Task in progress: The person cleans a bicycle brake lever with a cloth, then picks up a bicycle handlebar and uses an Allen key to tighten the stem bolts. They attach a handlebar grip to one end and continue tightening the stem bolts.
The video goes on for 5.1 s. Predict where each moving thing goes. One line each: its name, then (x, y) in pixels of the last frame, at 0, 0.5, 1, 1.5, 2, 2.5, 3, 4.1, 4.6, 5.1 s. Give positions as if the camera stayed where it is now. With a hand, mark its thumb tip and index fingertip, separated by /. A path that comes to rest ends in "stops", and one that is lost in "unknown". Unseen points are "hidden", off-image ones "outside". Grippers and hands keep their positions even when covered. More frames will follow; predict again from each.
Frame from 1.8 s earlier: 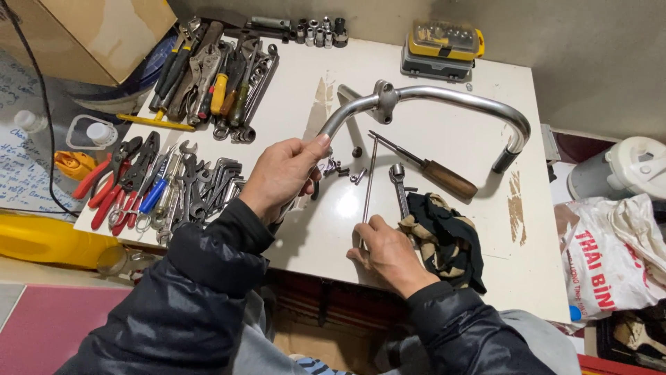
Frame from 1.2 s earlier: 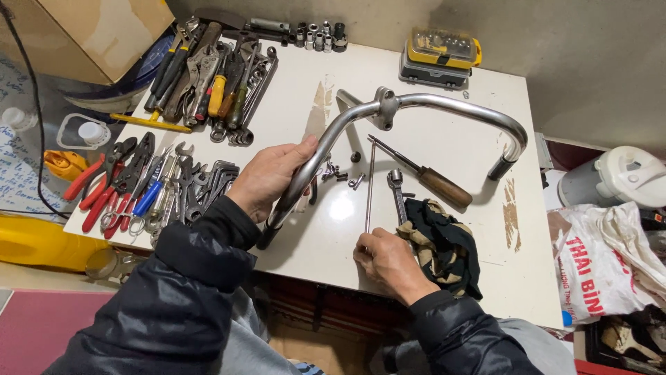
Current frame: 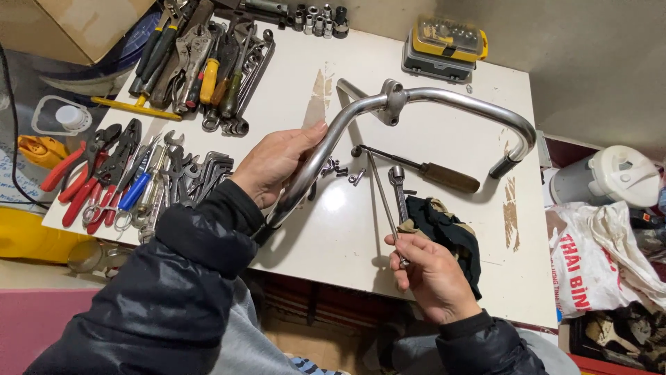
chrome drop handlebar with stem: (410, 95) (408, 96) (408, 96) (406, 94) (399, 94) (395, 91) stops
long thin stem bolt: (386, 208) (384, 210) (380, 214) (382, 216) (379, 208) (375, 210) (402, 201) (349, 197) (303, 199) (303, 199)
black and tan cloth: (445, 231) (445, 231) (445, 231) (432, 232) (402, 222) stops
short silver clamp bolt: (357, 177) (357, 177) (357, 177) (357, 177) (357, 177) (357, 177) (357, 177) (357, 177) (357, 177) (375, 151)
left hand: (324, 126)/(326, 152) (325, 127)/(325, 153) (327, 127)/(331, 151) (332, 129)/(326, 156) (336, 128)/(328, 151) (333, 129)/(337, 150) stops
right hand: (398, 240)/(386, 240) (397, 256)/(390, 261) (394, 257)/(398, 259) (426, 253)/(455, 224) (386, 251)/(403, 256) (392, 247)/(392, 252) (441, 248)/(428, 254) (375, 214)/(381, 206) (370, 182)/(359, 169) (378, 188)/(370, 184)

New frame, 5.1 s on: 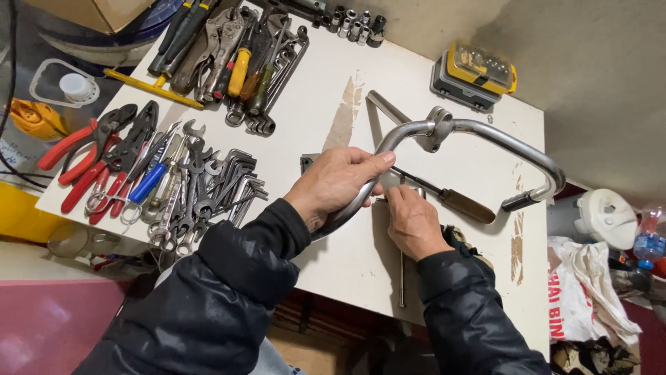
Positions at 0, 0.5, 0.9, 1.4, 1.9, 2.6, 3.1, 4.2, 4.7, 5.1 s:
chrome drop handlebar with stem: (458, 125) (455, 125) (426, 126) (424, 127) (426, 128) (456, 125) stops
short silver clamp bolt: (411, 173) (451, 143) (454, 120) (447, 119) (448, 120) (444, 119) (443, 117) (448, 124) stops
small dark round nut: hidden hidden hidden hidden hidden hidden hidden (473, 191) (482, 223) (470, 217)
left hand: (392, 156)/(384, 173) (390, 156)/(380, 172) (389, 158)/(379, 173) (388, 158)/(380, 171) (389, 158)/(380, 173) (392, 157)/(381, 173) (389, 155)/(380, 170) (422, 167)/(420, 160) (492, 224)/(479, 220) (480, 222)/(474, 202)
right hand: (398, 208)/(391, 203) (459, 149)/(464, 144) (462, 123)/(468, 119) (451, 119)/(453, 121) (444, 125)/(456, 114) (432, 142)/(431, 150) (375, 198)/(379, 193) (470, 201)/(511, 164) (491, 240)/(556, 218) (486, 236)/(523, 211)

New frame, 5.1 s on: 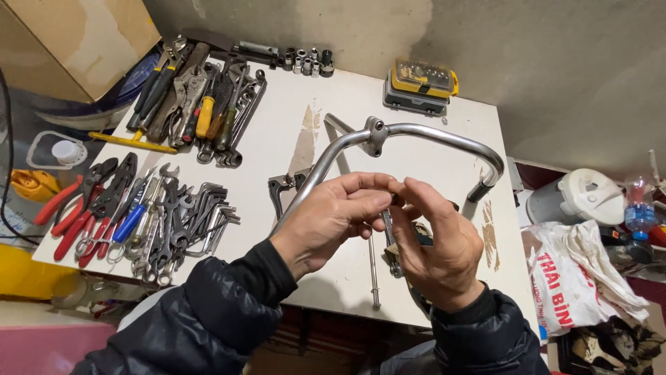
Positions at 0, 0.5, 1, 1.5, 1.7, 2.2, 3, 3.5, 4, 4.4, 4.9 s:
small dark round nut: (395, 198) (384, 187) (361, 137) hidden hidden hidden (369, 119) (365, 117) stops
left hand: (389, 196)/(393, 183) (376, 184)/(389, 177) (358, 133)/(364, 140) (363, 113)/(362, 117) (369, 113)/(366, 118) (374, 115)/(368, 121) (367, 116)/(373, 115) (377, 110)/(370, 124) (359, 110)/(365, 115) (359, 108)/(363, 116) (375, 110)/(367, 125)
right hand: (397, 208)/(411, 178) (386, 197)/(397, 174) (422, 176)/(425, 160) (383, 166)/(401, 137) (373, 165)/(391, 129) (363, 170)/(382, 126) (360, 174)/(386, 127) stops

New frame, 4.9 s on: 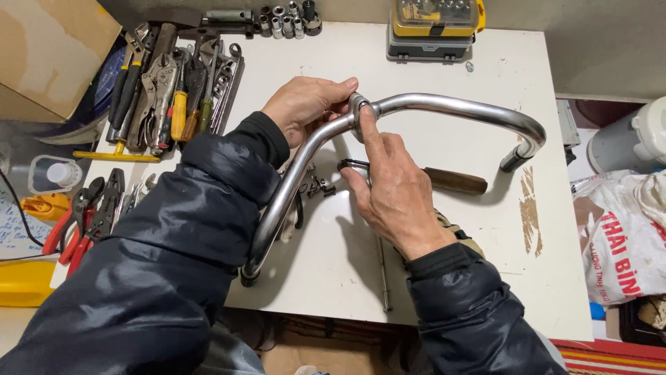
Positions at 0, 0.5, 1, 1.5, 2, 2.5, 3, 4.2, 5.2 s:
left hand: (359, 81)/(349, 104) (350, 93)/(360, 90) (353, 94)/(357, 85) (360, 81)/(360, 98) (362, 76)/(356, 108) (363, 78)/(357, 108) (358, 83)/(356, 101) (357, 84)/(355, 104) (353, 84)/(355, 97)

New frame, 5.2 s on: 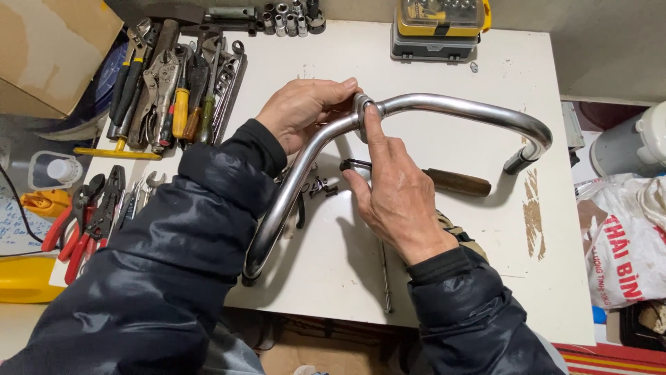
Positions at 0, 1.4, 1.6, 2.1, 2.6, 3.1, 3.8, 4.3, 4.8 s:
black and tan cloth: (460, 235) (460, 235) (460, 235) (460, 235) (460, 235) (460, 235) (460, 235) (460, 235) (428, 264)
left hand: (357, 82)/(359, 96) (189, 169)/(190, 167) (173, 206)/(174, 209) (177, 231)/(176, 230) (199, 227)/(190, 230) (191, 225)/(178, 234) (169, 217)/(160, 234) (160, 216)/(157, 216) (169, 204)/(160, 209)
right hand: (348, 175)/(372, 109) (363, 191)/(379, 141) (372, 198)/(386, 150) (378, 203)/(389, 158) (379, 209)/(388, 163) (377, 214)/(383, 169) (376, 221)/(381, 180) (393, 213)/(394, 170) (413, 269)/(431, 209)

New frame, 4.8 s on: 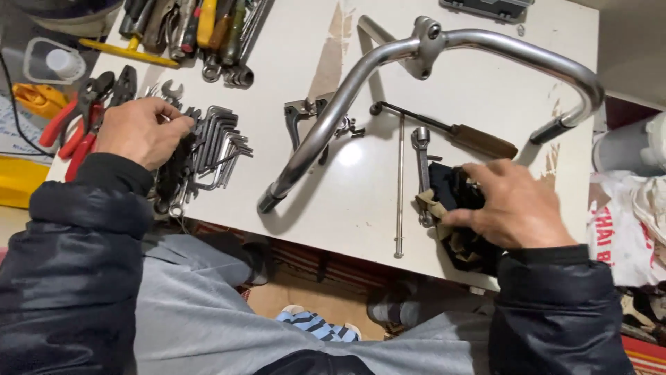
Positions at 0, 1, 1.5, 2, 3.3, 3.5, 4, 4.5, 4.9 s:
black and tan cloth: (460, 214) (534, 181) stops
short silver clamp bolt: (434, 31) (434, 31) (434, 31) (434, 31) (434, 33) (433, 35) (435, 17) stops
black Allen key: (435, 158) (435, 158) (427, 166) (423, 164) (480, 44) (474, 43) (455, 41) stops
left hand: (191, 118)/(178, 123) (258, 103)/(248, 105) (264, 109)/(256, 110) (313, 86)/(310, 97) (407, 49)/(419, 11) stops
right hand: (438, 220)/(463, 165) (416, 208)/(440, 206) (421, 185)/(430, 186) (424, 189)/(430, 174) (501, 46)/(484, 30) (492, 45)/(478, 30) (457, 56)/(457, 25) (455, 62)/(457, 39) (454, 58)/(457, 35)

